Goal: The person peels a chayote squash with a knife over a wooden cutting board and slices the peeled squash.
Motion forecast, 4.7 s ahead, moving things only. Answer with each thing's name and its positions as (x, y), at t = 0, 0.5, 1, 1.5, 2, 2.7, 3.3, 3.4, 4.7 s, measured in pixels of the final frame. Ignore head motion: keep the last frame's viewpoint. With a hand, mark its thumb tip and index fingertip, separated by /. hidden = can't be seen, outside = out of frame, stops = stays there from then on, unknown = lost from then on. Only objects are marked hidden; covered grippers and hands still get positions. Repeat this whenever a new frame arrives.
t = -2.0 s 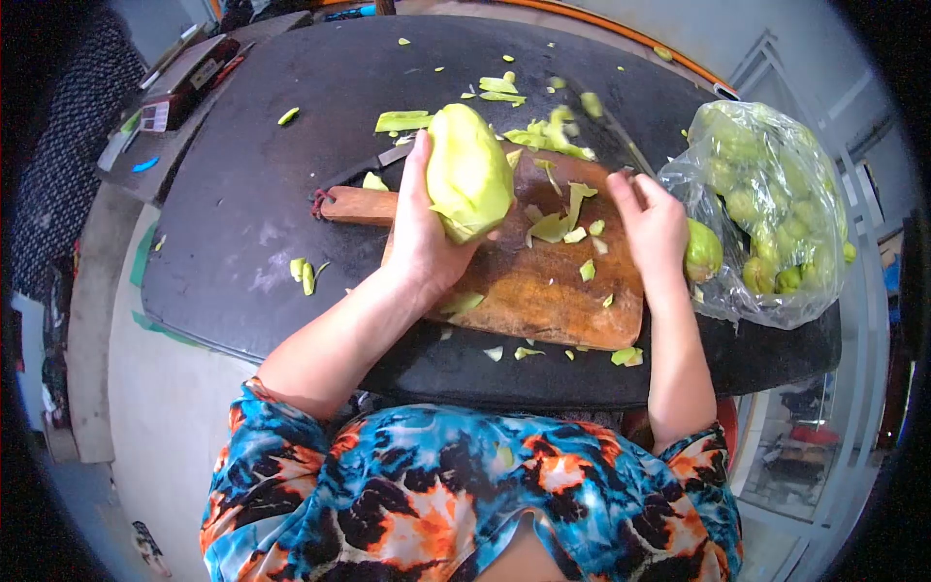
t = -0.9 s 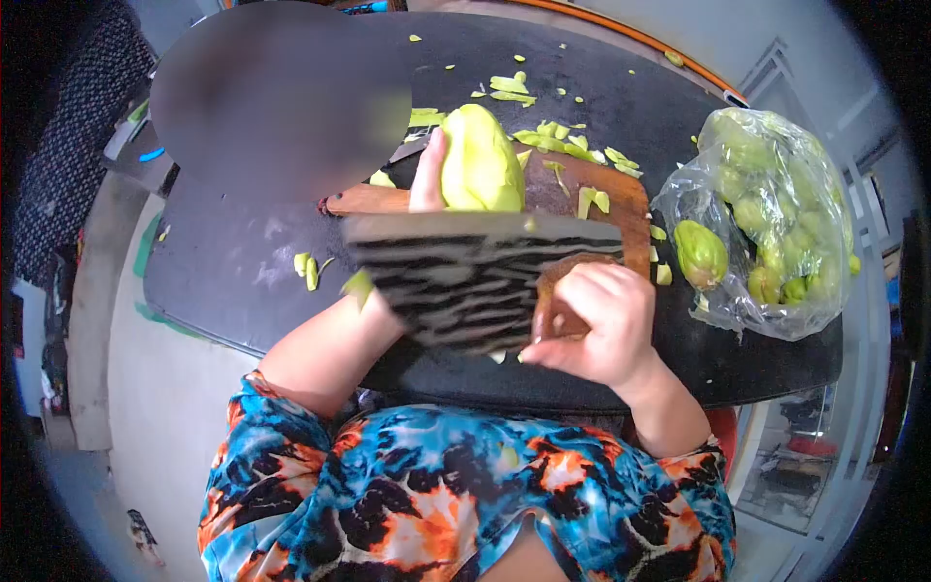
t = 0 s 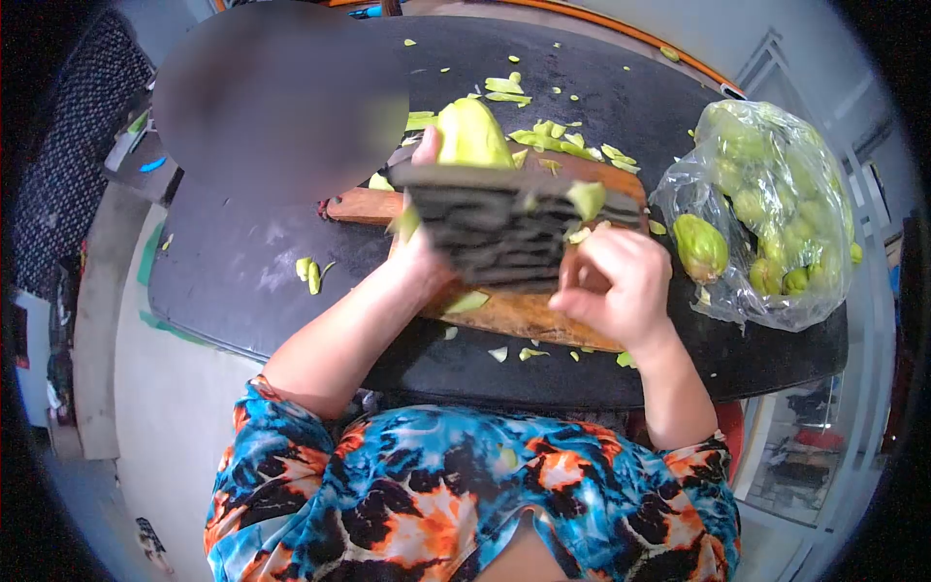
patterned cleaver with wooden handle: (502, 228) (603, 132) (475, 277) (465, 280) (588, 140) (610, 133) (533, 208) (572, 157) (553, 205)
peeled chayote: (470, 138) (480, 173) (480, 165) (477, 179) (474, 172) (482, 176) (491, 147) (496, 188) (480, 222)
left hand: (426, 126)/(497, 138) (426, 132)/(494, 134) (432, 140)/(500, 147) (428, 141)/(499, 152) (427, 141)/(483, 136) (434, 142)/(495, 140) (452, 149)/(510, 156) (456, 146)/(508, 155) (465, 140)/(517, 149)
right hand: (535, 310)/(588, 276) (607, 183)/(625, 192) (513, 341)/(573, 300) (499, 337)/(551, 301) (593, 206)/(616, 205) (615, 185)/(633, 193) (553, 260)/(602, 249) (578, 222)/(610, 225) (564, 287)/(605, 264)

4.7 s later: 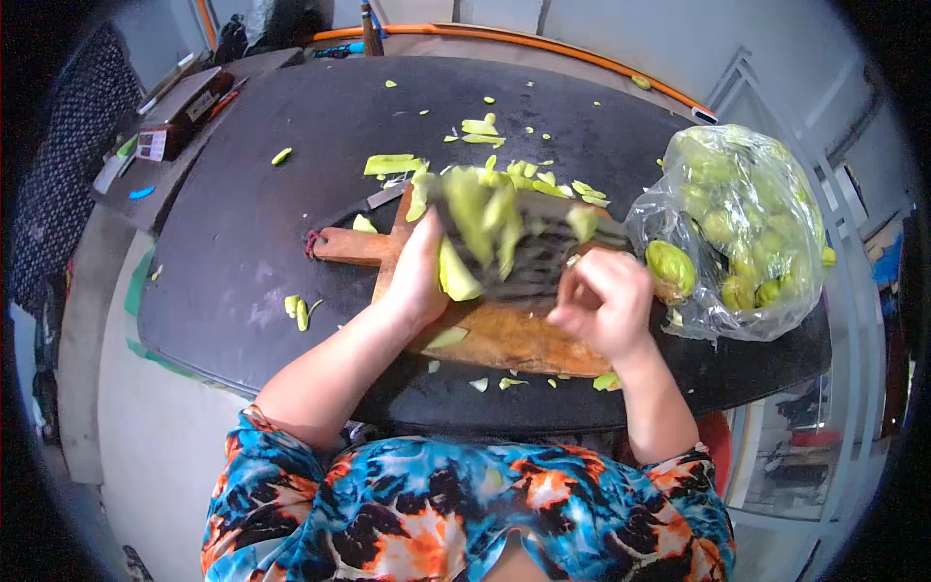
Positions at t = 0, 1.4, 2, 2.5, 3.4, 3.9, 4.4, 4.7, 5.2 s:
patterned cleaver with wooden handle: (524, 244) (516, 223) (525, 200) (491, 269) (472, 307) (516, 233) (583, 240) (621, 291) (640, 268)
peeled chayote: (458, 262) (439, 241) (499, 284) (496, 195) (489, 216) (472, 211) (454, 205) (444, 198) (444, 198)
left hand: (443, 187)/(490, 193) (424, 187)/(475, 188) (491, 223)/(514, 228) (489, 218)/(499, 207) (521, 250)/(496, 194) (495, 243)/(478, 191) (458, 199)/(454, 155) (621, 308)/(635, 264) (592, 220)/(587, 199)
right hand: (535, 319)/(574, 295) (527, 285)/(578, 269) (534, 270)/(565, 248) (524, 338)/(572, 303) (515, 359)/(565, 315) (545, 294)/(578, 280) (613, 310)/(639, 298) (612, 344)/(650, 325) (649, 320)/(683, 305)

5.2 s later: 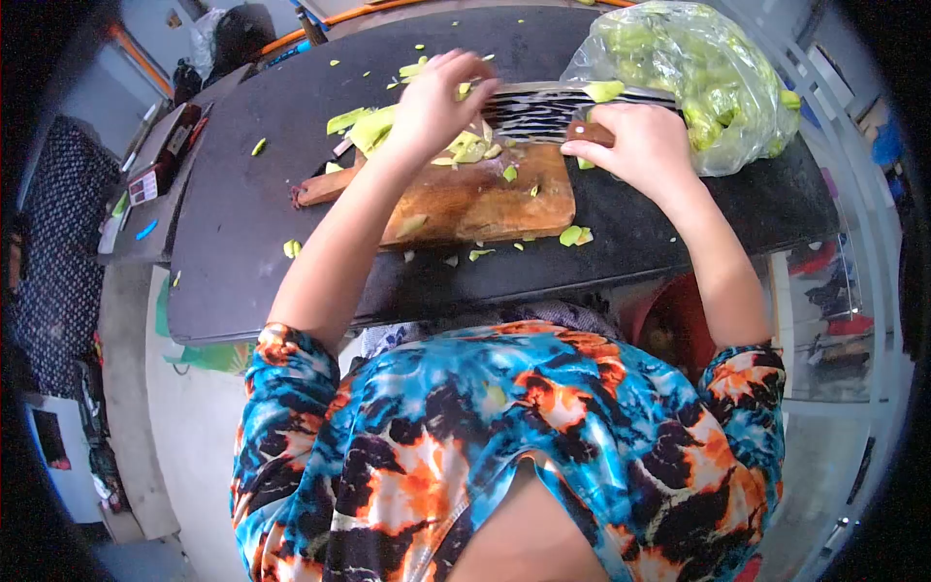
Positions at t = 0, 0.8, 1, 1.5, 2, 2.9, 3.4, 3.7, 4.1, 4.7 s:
patterned cleaver with wooden handle: (545, 112) (730, 182) (721, 187) (717, 191) (717, 188) (718, 188) (709, 183) (707, 183) (711, 183) (716, 185)
pile of chayote peels: (468, 147) (468, 147) (468, 147) (467, 140) (508, 99) (461, 88) stops
left hand: (491, 88)/(483, 76) (421, 231)/(431, 187) (411, 236)/(427, 203) (449, 176)/(442, 116) (505, 107)/(506, 70) (459, 124)/(466, 119) (462, 191)/(462, 157) (473, 128)/(465, 114) (536, 133)/(531, 119) (574, 236)/(595, 237)
right hand: (571, 151)/(605, 135) (745, 206)/(721, 236) (735, 209)/(710, 244) (735, 210)/(708, 246) stops

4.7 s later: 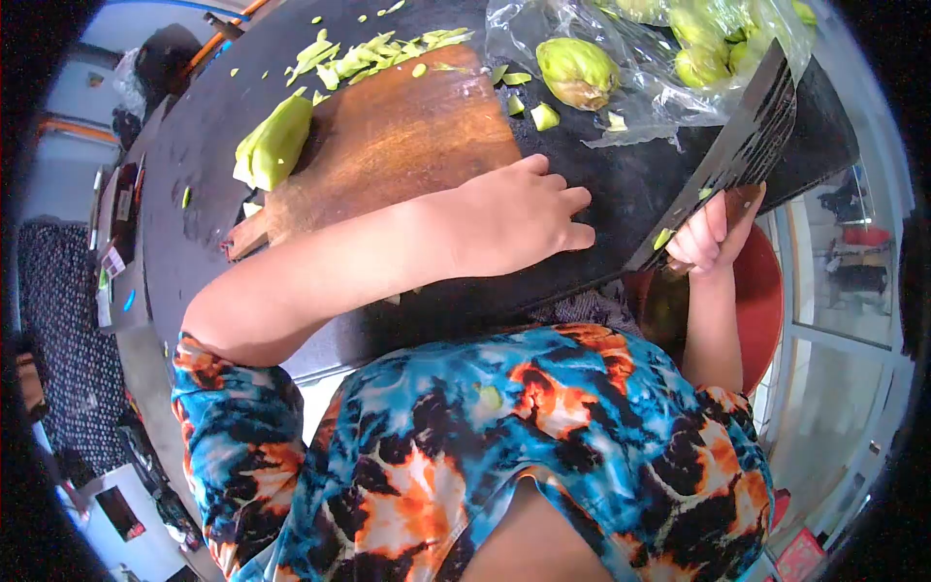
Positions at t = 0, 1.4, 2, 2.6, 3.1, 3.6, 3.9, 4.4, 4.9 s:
patterned cleaver with wooden handle: (739, 145) (440, 173) (335, 241) (326, 262) (338, 166) (339, 249) (411, 77) (335, 273) (470, 108)
peeled chayote: (275, 143) (336, 198) (323, 135) (313, 157) (341, 213) (312, 148) (331, 179) (321, 164) (342, 203)
left hand: (542, 241)/(572, 236) (318, 243)/(316, 174) (267, 187)/(323, 155) (266, 189)/(324, 172) (265, 185)/(333, 152) (260, 184)/(326, 155) (268, 183)/(337, 157) (265, 185)/(330, 158) (338, 245)/(319, 164)
right hand: (761, 178)/(722, 242) (514, 207)/(519, 171) (390, 320)/(413, 260) (382, 325)/(406, 282) (375, 244)/(420, 210) (397, 313)/(427, 279) (444, 149)/(491, 138) (384, 317)/(421, 281) (549, 181)/(568, 156)

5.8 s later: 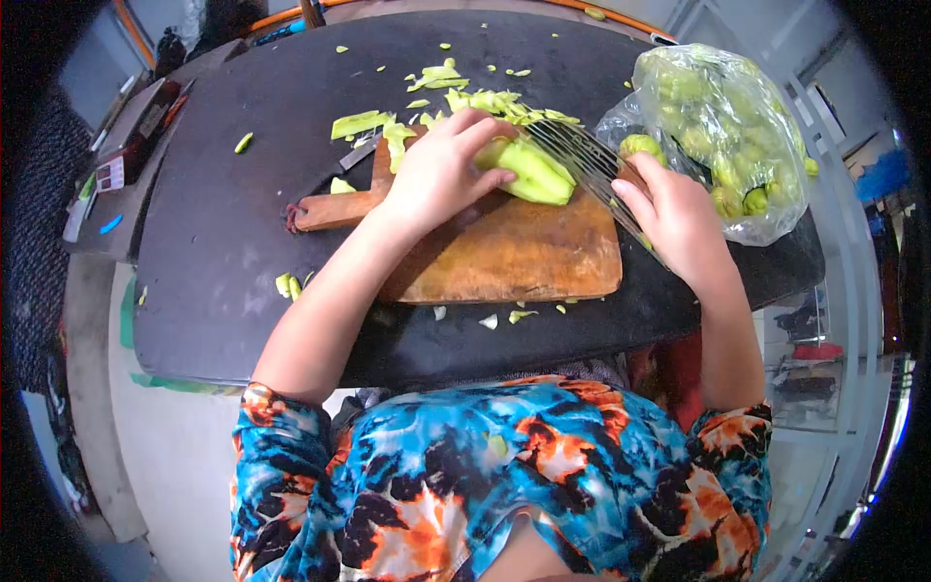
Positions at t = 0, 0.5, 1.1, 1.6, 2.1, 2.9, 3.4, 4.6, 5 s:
patterned cleaver with wooden handle: (582, 160) (562, 118) (536, 110) (522, 103) (527, 108) (557, 155) (558, 201) (398, 74) (362, 79)
peeled chayote: (527, 169) (538, 159) (538, 162) (538, 163) (540, 167) (533, 180) (522, 186) (525, 203) (472, 205)
left hand: (507, 171)/(507, 134) (506, 161)/(501, 131) (508, 163)/(498, 137) (509, 164)/(499, 136) (510, 165)/(502, 135) (514, 168)/(502, 140) (501, 182)/(501, 140) (423, 97)/(402, 65) (370, 98)/(369, 101)
right hand: (621, 184)/(637, 173) (606, 130)/(623, 130) (573, 120)/(592, 109) (556, 105)/(575, 98) (554, 118)/(573, 114) (549, 117)/(569, 131) (528, 150)/(543, 160) (528, 128)/(510, 50) (484, 225)/(495, 184)

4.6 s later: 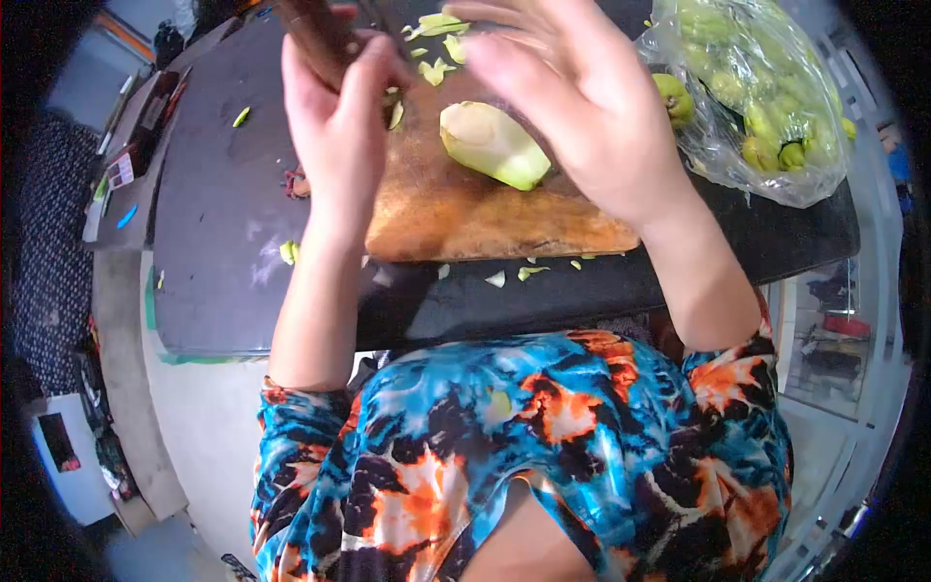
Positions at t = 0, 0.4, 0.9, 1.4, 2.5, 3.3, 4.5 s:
patterned cleaver with wooden handle: (349, 22) (328, 35) outside outside (550, 75) (554, 89) (564, 82)
peeled chayote: (495, 144) (472, 153) (491, 136) (639, 36) (650, 54) (644, 84) (660, 63)
left hand: (379, 40)/(355, 12) (339, 52)/(342, 56) (360, 57)/(350, 42) (394, 64)/(439, 47) (467, 112)/(467, 66) (471, 125)/(471, 84) (485, 123)/(475, 79)
right hand: (478, 47)/outside (484, 175)/(496, 129) (502, 151)/(506, 112) (684, 33)/(640, 13) (689, 22)/(633, 8) (650, 47)/(612, 33) (702, 38)/(660, 29)

